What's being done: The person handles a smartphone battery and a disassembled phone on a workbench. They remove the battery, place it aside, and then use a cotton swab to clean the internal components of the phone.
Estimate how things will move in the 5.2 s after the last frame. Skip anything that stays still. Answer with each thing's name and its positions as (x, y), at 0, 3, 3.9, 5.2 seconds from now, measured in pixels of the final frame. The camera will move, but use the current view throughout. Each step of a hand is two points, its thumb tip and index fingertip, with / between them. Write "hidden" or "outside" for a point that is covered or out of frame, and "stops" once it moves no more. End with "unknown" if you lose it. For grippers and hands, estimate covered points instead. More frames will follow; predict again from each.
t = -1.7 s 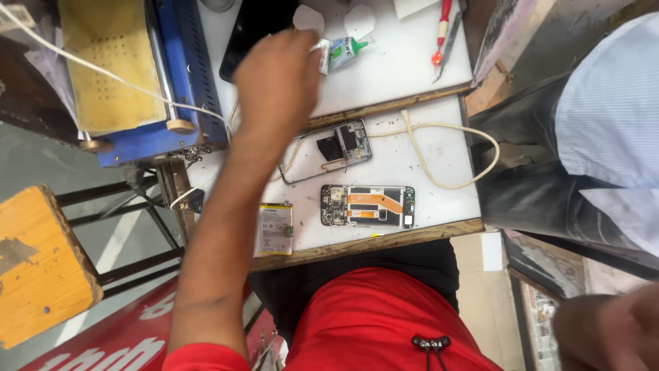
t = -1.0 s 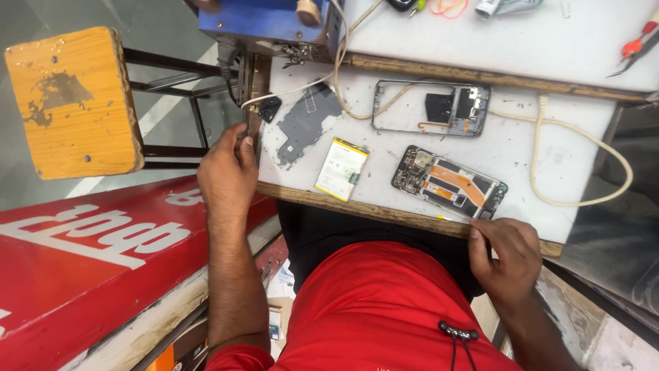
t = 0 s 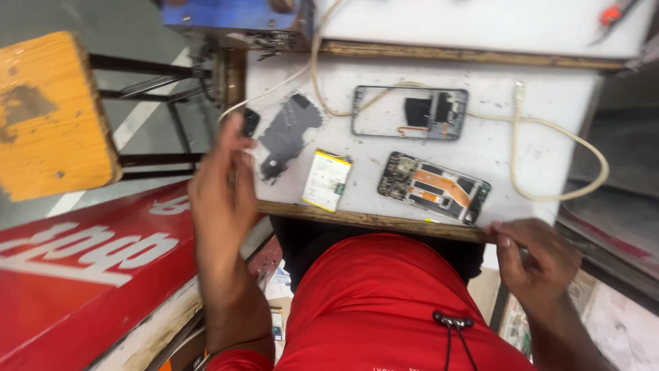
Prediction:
white toothbrush: hidden hidden (451, 225) (342, 183)
right hand: (502, 226)/(498, 222) (507, 166)/(509, 154) (490, 204)/(478, 165) outside

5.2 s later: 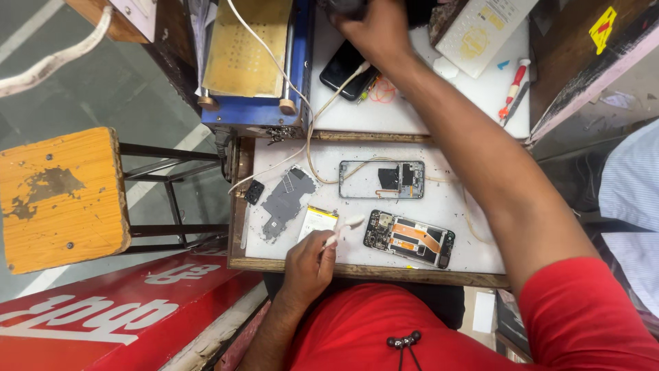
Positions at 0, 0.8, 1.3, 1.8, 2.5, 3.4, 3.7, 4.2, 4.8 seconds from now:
white toothbrush: (332, 239) (462, 97) (418, 149) (378, 194) (361, 238) (379, 233) stops
clear plastic spray bottle: (345, 8) (532, 111) (532, 106) (493, 120) hidden hidden hidden hidden hidden
left hand: (333, 243)/(333, 235) (433, 102)/(460, 88) unknown
right hand: (338, 23)/(353, 0) (469, 110)/(525, 70) (471, 112)/(518, 77) (486, 122)/(527, 94) (396, 255)/(396, 220) (396, 244)/(402, 214) (397, 246)/(399, 213) stops

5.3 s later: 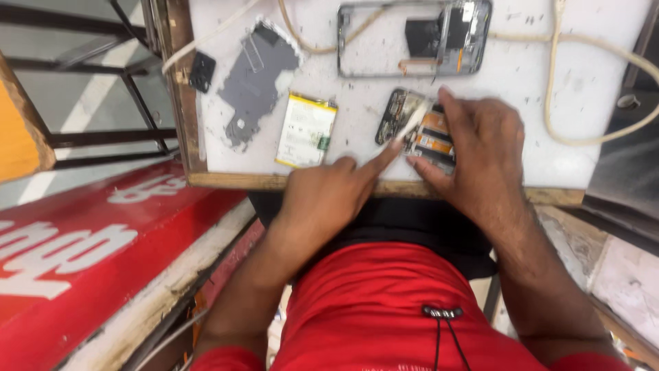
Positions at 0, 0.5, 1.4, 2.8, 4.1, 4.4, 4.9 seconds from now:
white toothbrush: (392, 143) (381, 163) (387, 165) (362, 172) (385, 163) (387, 166) (397, 145)
left hand: (368, 184)/(394, 148) (366, 192)/(392, 152) (379, 201)/(390, 155) (355, 205)/(370, 160) (369, 202)/(383, 156) (379, 199)/(390, 149) (378, 198)/(392, 152)
right hand: (415, 162)/(445, 96) (415, 165)/(455, 94) (414, 155)/(424, 102) (414, 162)/(425, 107) stops

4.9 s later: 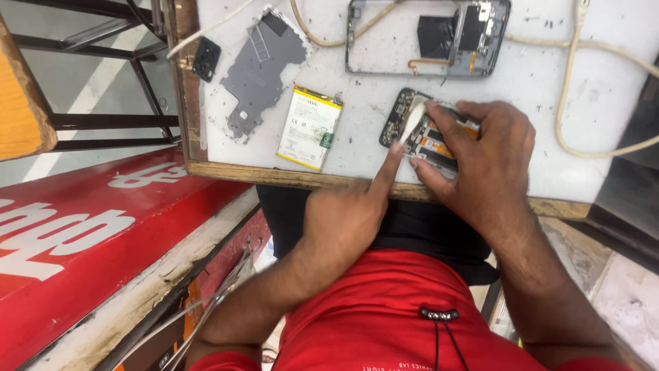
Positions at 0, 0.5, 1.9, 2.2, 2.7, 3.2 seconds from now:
white toothbrush: (399, 145) (407, 152) (375, 151) (346, 158) (416, 174) (465, 150)
opened phone body with orange flex cables: (437, 132) (437, 132) (437, 132) (436, 136) (465, 111) (444, 109)
left hand: (378, 198)/(394, 153) (391, 199)/(405, 148) (371, 205)/(371, 148) (354, 199)/(339, 144) (410, 216)/(410, 167) (448, 193)/(469, 146)
right hand: (418, 164)/(431, 108) (418, 163)/(441, 102) (417, 167)/(445, 102) (422, 172)/(441, 90) (518, 131)/(507, 99) (495, 135)/(477, 117)

